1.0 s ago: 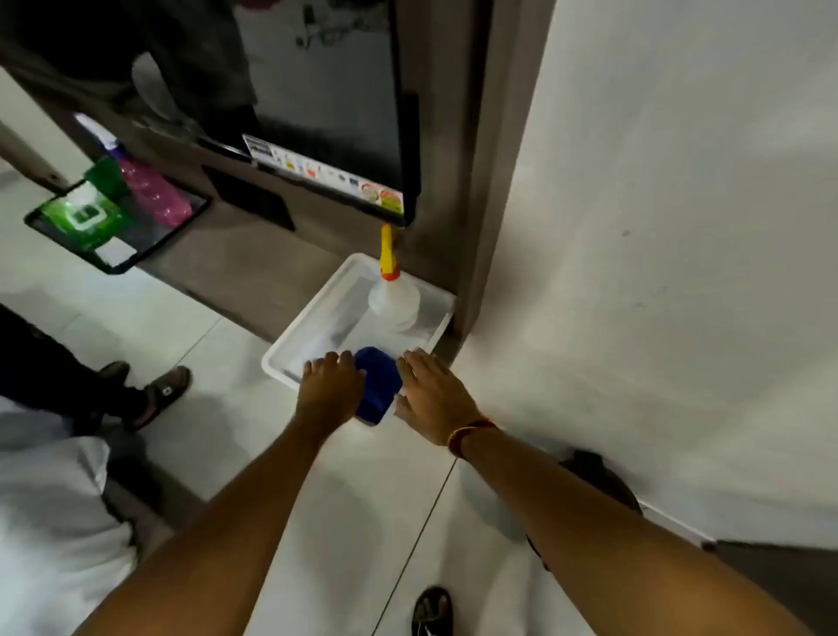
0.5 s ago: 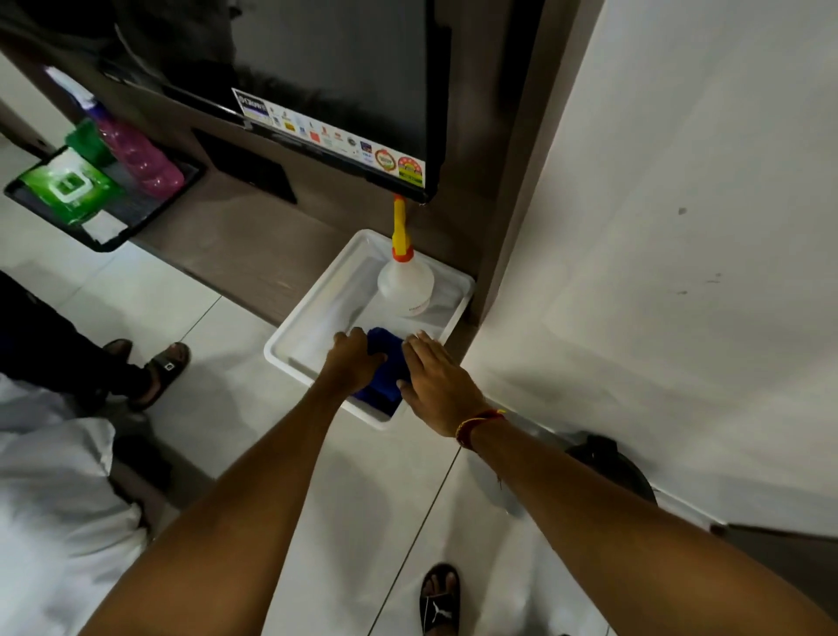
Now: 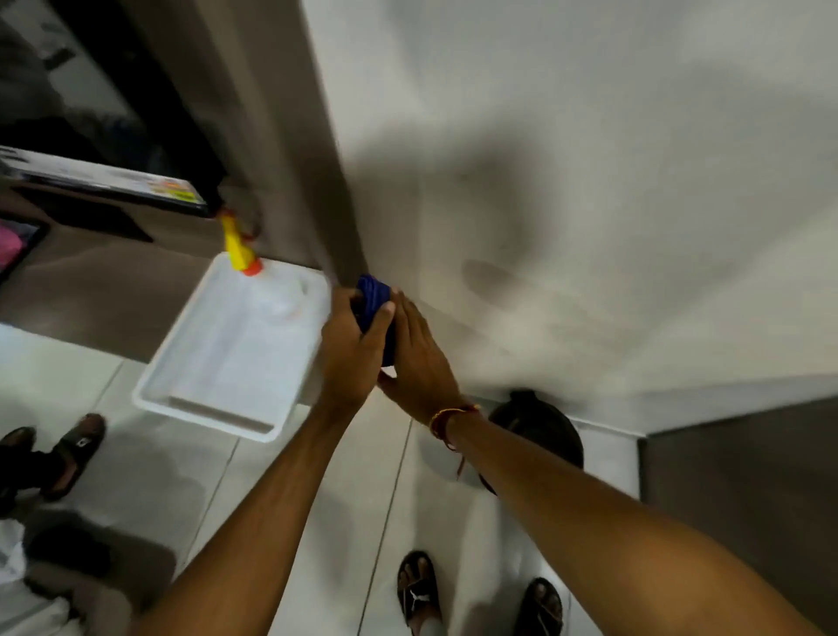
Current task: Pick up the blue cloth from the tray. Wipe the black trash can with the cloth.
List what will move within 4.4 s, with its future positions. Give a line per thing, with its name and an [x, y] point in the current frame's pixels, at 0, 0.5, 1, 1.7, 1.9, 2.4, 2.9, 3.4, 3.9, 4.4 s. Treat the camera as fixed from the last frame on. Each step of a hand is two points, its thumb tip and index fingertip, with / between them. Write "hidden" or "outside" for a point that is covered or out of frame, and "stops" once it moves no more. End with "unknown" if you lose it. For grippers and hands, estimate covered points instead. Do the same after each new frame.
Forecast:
blue cloth: [376, 315] [605, 449] [541, 440] [569, 480] [563, 463] [565, 509] [582, 466] [606, 454] [606, 490] [562, 445]
left hand: [389, 300]/[371, 290] [534, 480]/[509, 428] [535, 496]/[511, 439] [533, 497]/[509, 440] [536, 496]/[509, 440] [536, 498]/[511, 441] [530, 500]/[524, 439] [535, 499]/[535, 438] stops
right hand: [358, 364]/[387, 297] [605, 462]/[613, 434] [532, 453]/[532, 424] [563, 497]/[562, 469] [547, 475]/[554, 450] [577, 530]/[557, 507] [562, 477]/[573, 453] [595, 457]/[615, 450] [594, 492]/[614, 484] [548, 459]/[552, 435]

